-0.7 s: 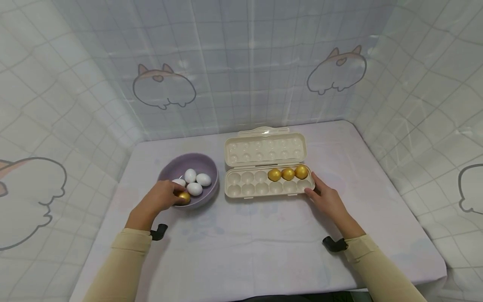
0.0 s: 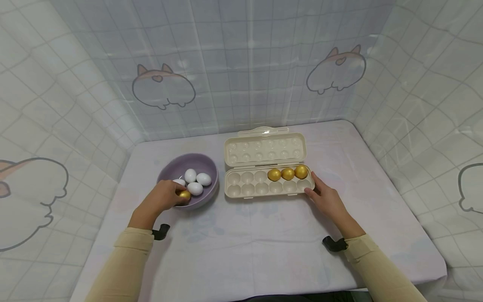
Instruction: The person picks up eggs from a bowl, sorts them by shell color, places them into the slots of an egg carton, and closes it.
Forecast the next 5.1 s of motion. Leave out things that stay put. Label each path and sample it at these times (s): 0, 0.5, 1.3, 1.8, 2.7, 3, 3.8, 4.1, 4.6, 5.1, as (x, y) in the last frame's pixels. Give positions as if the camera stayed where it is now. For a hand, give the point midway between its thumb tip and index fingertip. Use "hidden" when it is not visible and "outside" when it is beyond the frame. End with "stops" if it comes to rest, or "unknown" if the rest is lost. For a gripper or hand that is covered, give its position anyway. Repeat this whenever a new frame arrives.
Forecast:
golden egg: (183, 195) (181, 185) (195, 172) (209, 167) (231, 164) (239, 164) (257, 169) (262, 173) stops
left hand: (179, 199) (177, 186) (190, 171) (204, 167) (227, 163) (234, 164) (253, 168) (259, 172) stops

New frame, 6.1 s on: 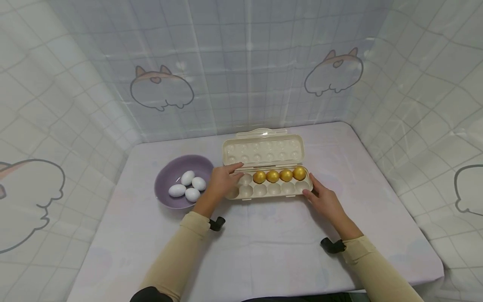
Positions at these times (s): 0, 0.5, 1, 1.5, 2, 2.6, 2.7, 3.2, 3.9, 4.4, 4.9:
white egg: (188, 178) (188, 178) (187, 178) (187, 178) (186, 178) (185, 178) (185, 178) (184, 171) (194, 162) (209, 159) (228, 159)
left hand: (236, 169) (215, 163) (191, 167) (184, 171) (179, 176) (178, 177) (177, 176) (175, 169) (186, 160) (203, 158) (223, 158)

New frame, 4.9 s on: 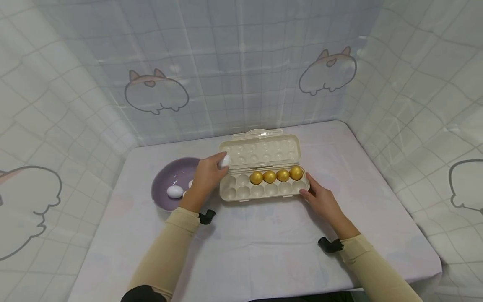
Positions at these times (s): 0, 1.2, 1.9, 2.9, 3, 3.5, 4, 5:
white egg: (224, 161) (252, 166) (265, 168) (289, 173) (291, 174) (295, 174) (301, 178) (304, 185)
left hand: (219, 160) (248, 165) (261, 168) (286, 173) (288, 174) (293, 175) (297, 178) (300, 182)

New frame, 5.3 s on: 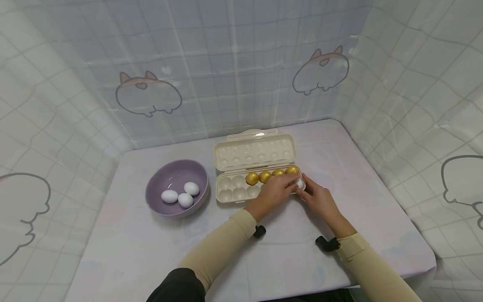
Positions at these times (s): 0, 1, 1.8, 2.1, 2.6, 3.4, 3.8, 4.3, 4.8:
white egg: (192, 189) (192, 189) (192, 189) (192, 189) (189, 189) (188, 189) (186, 184) (189, 176) (204, 170)
left hand: (294, 181) (239, 163) (193, 174) (187, 179) (184, 186) (183, 187) (181, 181) (184, 172) (200, 167)

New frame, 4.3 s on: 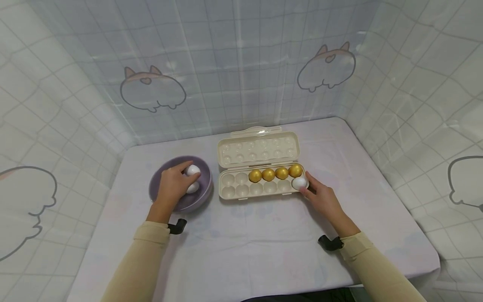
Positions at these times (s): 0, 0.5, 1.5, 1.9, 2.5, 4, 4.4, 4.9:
white egg: (192, 172) (207, 166) (248, 163) (266, 171) (279, 177) (288, 185) stops
left hand: (187, 168) (203, 164) (245, 163) (264, 169) (278, 177) (285, 185) (278, 180) (242, 165)

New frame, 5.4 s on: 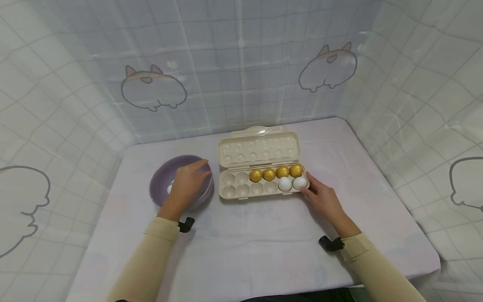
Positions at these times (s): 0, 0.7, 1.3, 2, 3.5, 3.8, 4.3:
white egg: (183, 184) (180, 186) (181, 184) (179, 176) (223, 165) (237, 168) (256, 175)
left hand: (202, 167) (175, 182) (173, 189) (170, 178) (215, 165) (230, 169) (249, 180)

